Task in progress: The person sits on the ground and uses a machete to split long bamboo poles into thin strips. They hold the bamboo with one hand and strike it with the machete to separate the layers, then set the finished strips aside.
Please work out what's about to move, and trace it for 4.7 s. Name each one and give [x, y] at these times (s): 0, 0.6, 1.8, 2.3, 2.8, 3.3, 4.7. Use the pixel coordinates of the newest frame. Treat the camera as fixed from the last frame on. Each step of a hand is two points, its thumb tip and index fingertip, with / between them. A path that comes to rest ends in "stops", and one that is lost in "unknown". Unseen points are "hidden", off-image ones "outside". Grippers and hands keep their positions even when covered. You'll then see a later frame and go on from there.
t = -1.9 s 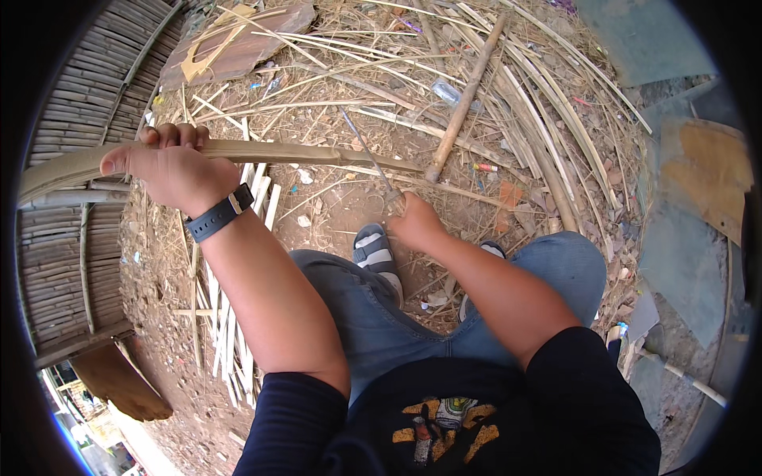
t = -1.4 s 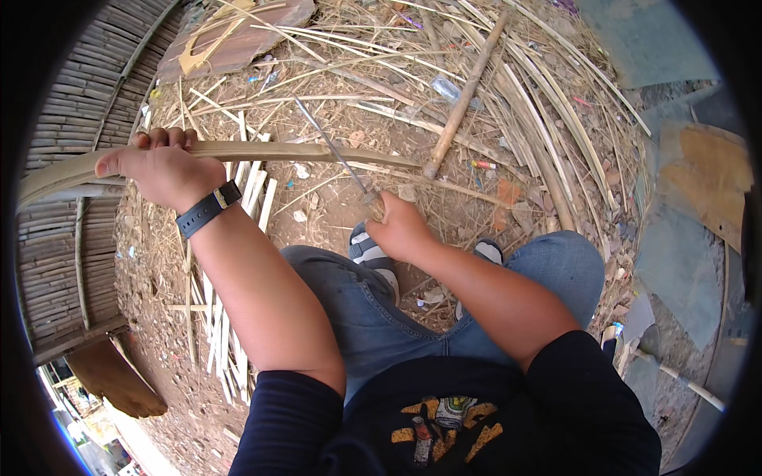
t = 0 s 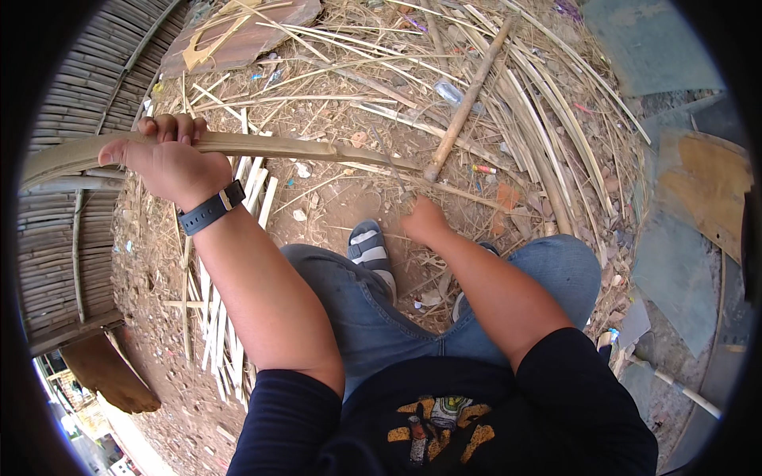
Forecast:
machete with wooden handle: [396, 175] [353, 160] [393, 167] [408, 169] [402, 157] [362, 140] [349, 139]
long split bamboo slat: [238, 144] [237, 143] [245, 136] [225, 136] [229, 130] [235, 135] [237, 117]
left hand: [96, 163]/[152, 125] [93, 166]/[151, 124] [91, 155]/[158, 111] [97, 164]/[169, 113] [95, 173]/[183, 114] [93, 186]/[168, 125] [97, 147]/[185, 90]
right hand: [401, 216]/[413, 200] [381, 219]/[392, 203] [404, 220]/[414, 212] [412, 215]/[421, 202] [401, 203]/[411, 190] [383, 205]/[389, 183] [379, 207]/[387, 184]

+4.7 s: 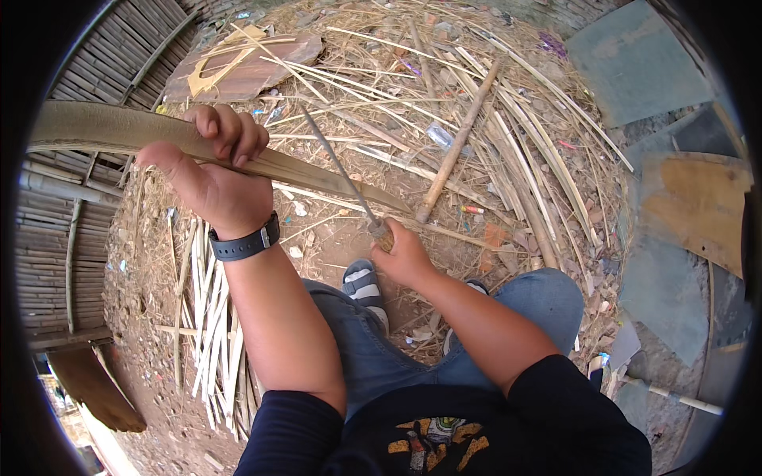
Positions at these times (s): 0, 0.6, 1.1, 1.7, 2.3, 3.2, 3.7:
machete with wooden handle: [349, 182] [366, 192] [335, 188] [366, 196] [349, 190] [365, 193] [380, 199]
long split bamboo slat: [262, 161] [254, 166] [255, 165] [249, 171] [245, 173] [247, 170] [240, 174]
left hand: [130, 166]/[214, 127] [122, 177]/[201, 139] [122, 171]/[200, 136] [120, 174]/[190, 144] [124, 181]/[194, 148] [130, 175]/[198, 144] [127, 181]/[188, 151]
right hand: [375, 248]/[383, 226] [375, 250]/[386, 231] [356, 254]/[371, 237] [369, 246]/[387, 235] [365, 250]/[375, 235] [379, 249]/[389, 226] [380, 249]/[389, 234]

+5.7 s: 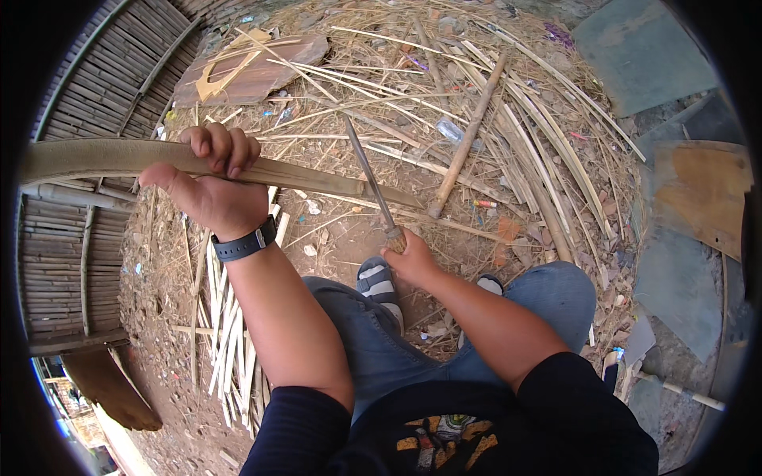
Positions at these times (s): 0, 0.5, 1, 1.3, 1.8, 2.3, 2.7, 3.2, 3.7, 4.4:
machete with wooden handle: [375, 188] [396, 208] [397, 197] [420, 171] [505, 57] [528, 121] [531, 87] [520, 120] [492, 85] [530, 86]
long split bamboo slat: [260, 169] [252, 181] [255, 173] [284, 91] [573, 67] [591, 182] [598, 133] [329, 50] [368, 148] [477, 140]
left hand: [133, 185]/[204, 150] [132, 186]/[188, 160] [163, 144]/[202, 146] [359, 35]/[310, 74] [563, 95]/[546, 63] [626, 184]/[640, 143] [595, 144]/[593, 96] outside [142, 175]/[162, 144] [416, 183]/[387, 129]
right hand: [384, 247]/[393, 227] [394, 254]/[406, 242] [403, 243]/[409, 232] [409, 215]/[417, 211] [494, 149]/[481, 151] [547, 172]/[532, 166] [516, 146]/[508, 146] [490, 149]/[488, 155] [462, 155]/[454, 148] [480, 128]/[484, 123]

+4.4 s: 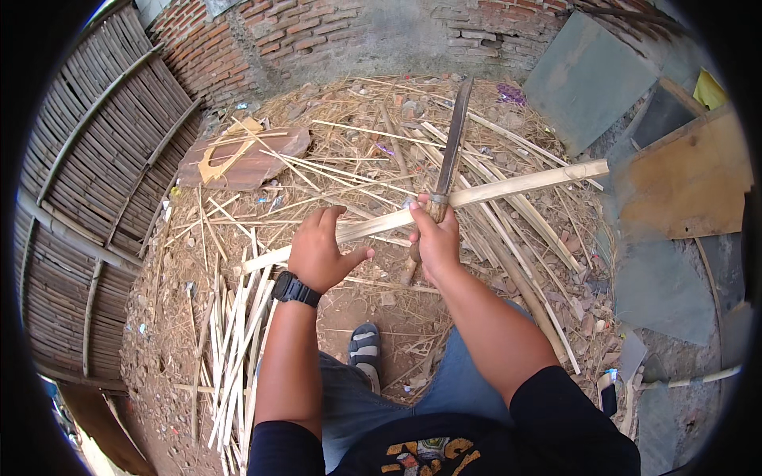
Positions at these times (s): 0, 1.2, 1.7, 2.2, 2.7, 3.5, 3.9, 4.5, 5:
machete with wooden handle: [449, 164] [481, 126] [524, 128] [483, 128] [497, 124] [470, 131] [456, 133] [465, 129] [394, 172]
long split bamboo slat: [411, 214] [367, 184] [373, 201] [373, 191] [367, 196] [353, 185] [353, 184] [335, 202] [318, 244]
left hand: [368, 251]/[345, 215] [322, 243]/[305, 249] [323, 254]/[309, 266] [333, 259]/[322, 263] [330, 261]/[314, 263] [310, 245]/[291, 249] [311, 244]/[290, 252] [295, 260]/[270, 266] [267, 319]/[252, 328]
right hand: [412, 205]/[419, 201] [485, 192]/[501, 185] [518, 187]/[533, 186] [489, 188]/[501, 179] [496, 186]/[509, 175] [486, 191]/[501, 179] [492, 196]/[499, 176] [482, 196]/[491, 185] [447, 221]/[445, 202]

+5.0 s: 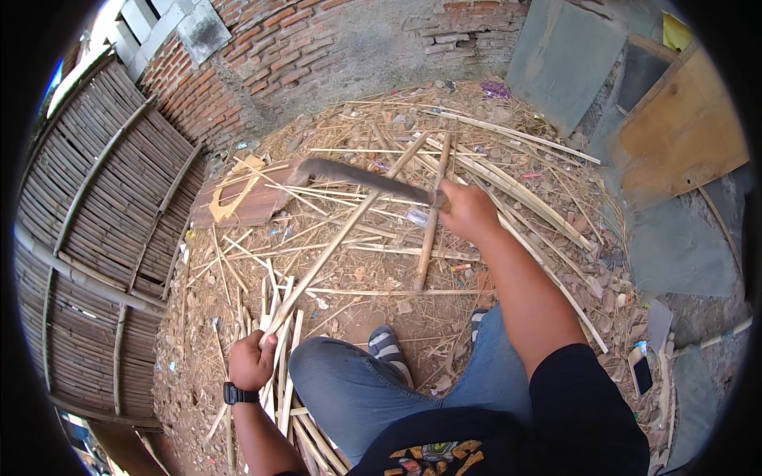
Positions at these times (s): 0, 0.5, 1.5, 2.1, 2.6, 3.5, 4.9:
machete with wooden handle: [381, 182] [350, 252] [484, 128] [372, 182] [410, 162] [348, 211] [366, 184]
long split bamboo slat: [321, 259] [324, 268] [269, 271] [314, 272] [312, 288] [306, 259] [325, 275]
left hand: [282, 333]/[270, 345] [280, 345]/[270, 359] [240, 369]/[239, 385] [265, 362]/[255, 365] [263, 369]/[256, 375] [263, 373]/[261, 380] [279, 363]/[268, 361]
right hand: [439, 219]/[434, 202] [421, 242]/[420, 227] [479, 180]/[489, 172] [428, 222]/[428, 202] [444, 210]/[447, 185] [424, 234]/[425, 210] [425, 226]/[424, 206]

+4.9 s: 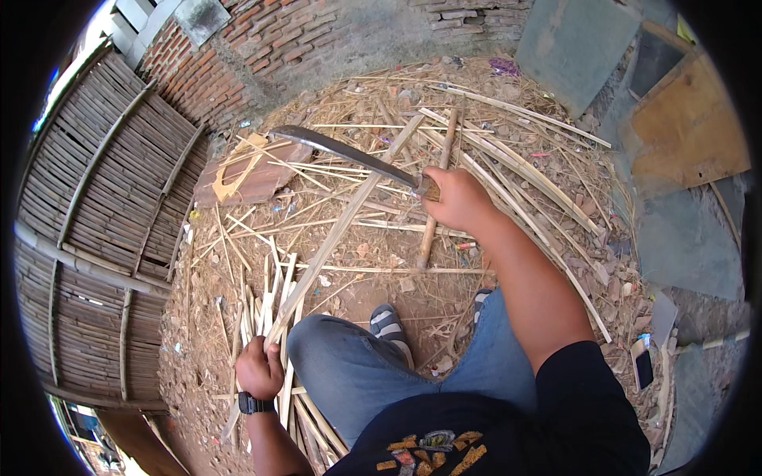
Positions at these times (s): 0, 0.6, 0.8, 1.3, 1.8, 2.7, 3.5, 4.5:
machete with wooden handle: [363, 158] [352, 191] [376, 157] [384, 148] [454, 90] [376, 143] [350, 214] [330, 258]
long split bamboo slat: [323, 252] [328, 266] [330, 265] [306, 244] [275, 229] [316, 244] [326, 250] [322, 251]
left hand: [275, 343]/[266, 341] [280, 350]/[275, 352] [280, 350]/[273, 357] [263, 359]/[272, 374] [251, 352]/[275, 368] [273, 345]/[264, 341] [276, 345]/[264, 339] [279, 341]/[270, 342]
right hand: [425, 202]/[425, 181] [426, 207]/[418, 182] [431, 200]/[428, 176] [436, 191]/[436, 167] [458, 152]/[469, 144] [437, 195]/[435, 170] [423, 209]/[421, 188] [403, 239]/[399, 221]

